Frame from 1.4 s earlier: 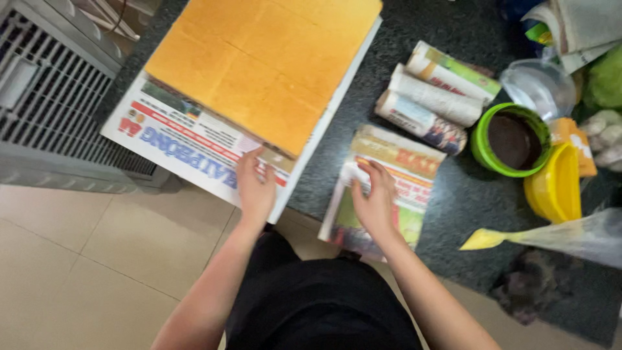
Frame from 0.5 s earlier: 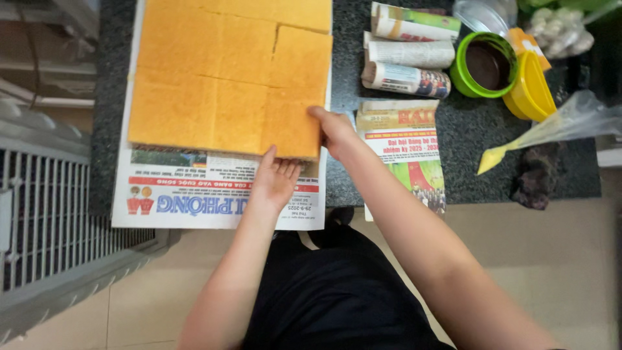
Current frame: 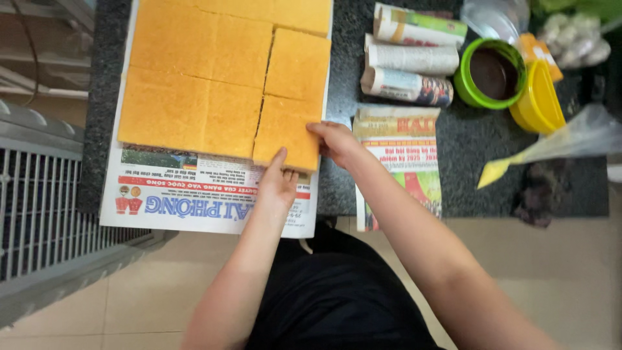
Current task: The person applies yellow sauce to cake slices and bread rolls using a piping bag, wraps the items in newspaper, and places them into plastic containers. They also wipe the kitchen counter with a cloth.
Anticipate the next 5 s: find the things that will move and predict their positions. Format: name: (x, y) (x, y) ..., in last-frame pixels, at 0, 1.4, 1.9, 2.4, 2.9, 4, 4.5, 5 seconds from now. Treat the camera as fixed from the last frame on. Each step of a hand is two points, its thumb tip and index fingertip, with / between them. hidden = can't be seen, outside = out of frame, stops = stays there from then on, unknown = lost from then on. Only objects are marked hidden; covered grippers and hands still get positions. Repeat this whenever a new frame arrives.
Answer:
square yellow cake slice: (288, 133) (279, 141) (275, 150) (332, 156) (425, 168) (419, 152) stops
square yellow cake slice: (297, 64) (287, 55) (312, 61) stops
clear piping bag of yellow sauce: (540, 151) (540, 151) (540, 151) (540, 151) (540, 151) (595, 162) (612, 216) outside
left hand: (284, 150)/(282, 146) (281, 162)/(274, 160) (275, 169)/(268, 166) (319, 172)/(308, 160) (404, 172)/(397, 162) (516, 176)/(510, 150) (609, 209)/(621, 195) outside
right hand: (310, 123)/(308, 126) (301, 77)/(303, 87) (294, 118)/(296, 125) (362, 145)/(362, 137) (452, 172)/(452, 165) (548, 168)/(536, 170) (548, 201)/(562, 183) (584, 185)/(574, 163)

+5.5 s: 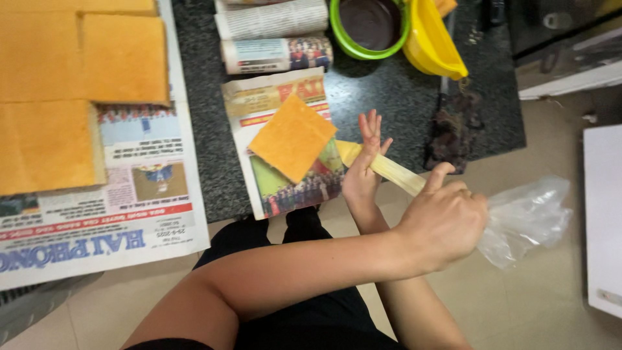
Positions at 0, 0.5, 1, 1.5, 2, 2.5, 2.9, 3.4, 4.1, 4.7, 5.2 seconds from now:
clear piping bag of yellow sauce: (442, 194) (424, 165) (398, 131) (380, 128) (392, 141) (358, 148) (394, 141) (356, 157) (395, 150) (383, 157) (378, 159)
left hand: (472, 218)/(466, 217) (388, 180)/(396, 149) (241, 128)/(250, 118) (239, 127)/(247, 116) stops
right hand: (373, 139)/(359, 113) (373, 122)/(364, 103) (380, 100)/(348, 125) (345, 91)/(320, 115) (357, 99)/(333, 122) (317, 117)/(296, 144) (362, 106)/(339, 128) (323, 129)/(301, 154) (368, 120)/(345, 141) (358, 129)/(335, 151) (349, 136)/(328, 160)

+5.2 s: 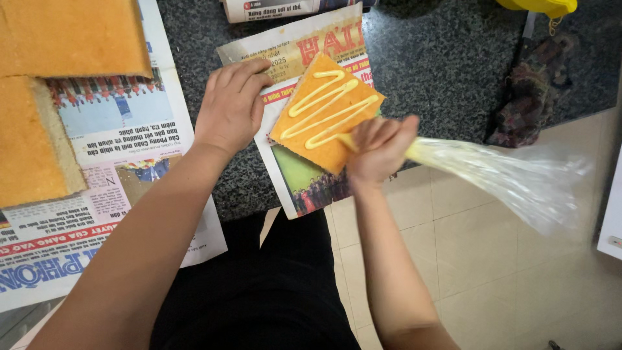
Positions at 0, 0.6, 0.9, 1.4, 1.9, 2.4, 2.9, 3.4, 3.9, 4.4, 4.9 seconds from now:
square yellow cake slice: (326, 113) (326, 113) (326, 113) (326, 113) (326, 113) (326, 113) (326, 113) (326, 113) (328, 106) (325, 82) (330, 79)
small newspaper sheet: (305, 112) (305, 112) (305, 112) (305, 112) (305, 112) (324, 118) (326, 120) (319, 115) (327, 113) (325, 98) (322, 100)
clear piping bag of yellow sauce: (452, 156) (441, 173) (459, 169) (523, 147) (537, 103) (540, 108) stops
left hand: (259, 96)/(267, 83) (258, 94)/(266, 82) (257, 92)/(265, 81) (258, 91)/(266, 78) (258, 83)/(269, 71) (253, 108)/(267, 80) (257, 116)/(265, 89) (268, 84)/(272, 61) (293, 27)/(291, 28) (289, 7)/outside (320, 190)/(316, 166)
right hand: (416, 120)/(382, 150) (399, 139)/(370, 170) (417, 132)/(385, 160) (470, 107)/(439, 131) (467, 71)/(479, 69) (393, 90)/(377, 61) (392, 119)/(387, 93) (387, 124)/(380, 105) (383, 130)/(384, 104) (376, 104)/(379, 73) (350, 186)/(350, 165)

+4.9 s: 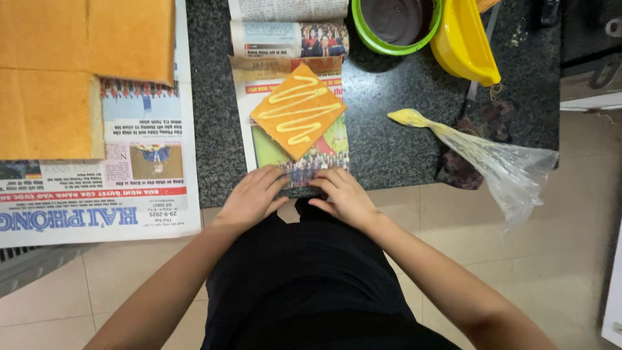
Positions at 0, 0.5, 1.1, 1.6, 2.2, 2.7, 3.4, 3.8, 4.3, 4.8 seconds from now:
small newspaper sheet: (294, 126) (294, 123) (293, 117) (293, 113) stops
left hand: (286, 199)/(285, 178) (272, 188)/(284, 168) (282, 178)/(283, 171) (278, 173)/(272, 161) (276, 168)/(265, 159) (295, 191)/(297, 166) (305, 198)/(304, 168) (304, 196)/(305, 168) (288, 185)/(291, 166) (280, 174)/(281, 168)
right hand: (314, 201)/(314, 183) (321, 189)/(318, 173) (316, 188)/(317, 165) (326, 167)/(327, 163) (318, 163)/(329, 162) (318, 162)/(329, 161) (338, 159)/(360, 142) (315, 184)/(313, 160) (313, 179)/(309, 166) (311, 175)/(303, 163)

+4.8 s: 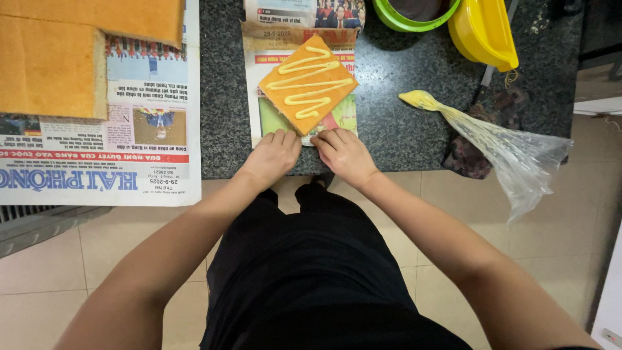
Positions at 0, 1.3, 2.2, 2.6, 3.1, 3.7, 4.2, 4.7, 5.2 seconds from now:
square yellow cake slice: (308, 85) (307, 66) (306, 85) (309, 70) (313, 61) (311, 61) (311, 63) (311, 61) (315, 51)
small newspaper sheet: (301, 87) (299, 64) (297, 75) (301, 69) (302, 66) stops
left hand: (289, 151)/(290, 144) (291, 111)/(291, 100) (293, 126)/(291, 120) (292, 109)/(290, 100) (295, 91)/(286, 83) (300, 108)/(293, 86) (294, 107)/(305, 91) (291, 103)/(306, 81) (297, 82)/(300, 75)
right hand: (320, 152)/(313, 139) (313, 111)/(315, 103) (310, 125)/(313, 119) (313, 110)/(319, 103) (314, 91)/(324, 86) (314, 95)/(324, 89) (318, 107)/(320, 103) (319, 106)/(316, 96) (325, 78)/(320, 72)

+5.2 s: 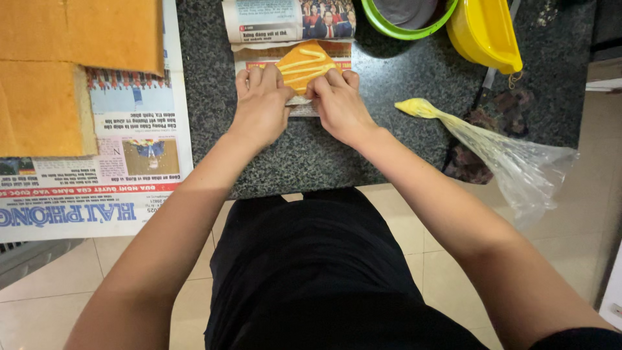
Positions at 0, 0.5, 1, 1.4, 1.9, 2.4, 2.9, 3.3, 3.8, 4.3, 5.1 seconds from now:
square yellow cake slice: (306, 68) (301, 58) (300, 55) (295, 47) (291, 47) hidden hidden hidden (299, 70) (296, 97) hidden
small newspaper sheet: (296, 86) (298, 84) (298, 79) (296, 69) (294, 70) (285, 65) (287, 60) (289, 56) (293, 84) (291, 107) (287, 87)
left hand: (289, 105)/(292, 98) (295, 90)/(288, 80) (294, 80)/(278, 65) (293, 61)/(277, 47) (293, 65)/(278, 48) (305, 119)/(308, 84) (310, 104)/(306, 64) (296, 85)/(306, 49) (296, 114)/(305, 90) (294, 143)/(303, 123) (305, 126)/(304, 80)
right hand: (318, 98)/(313, 94) (310, 83)/(310, 76) (309, 72)/(324, 63) (307, 50)/(323, 39) (301, 58)/(301, 43) (305, 49)/(304, 41) (305, 36)/(301, 28) (306, 37)/(304, 29) (311, 88)/(310, 78) (307, 120)/(308, 110) (301, 63)/(300, 59)

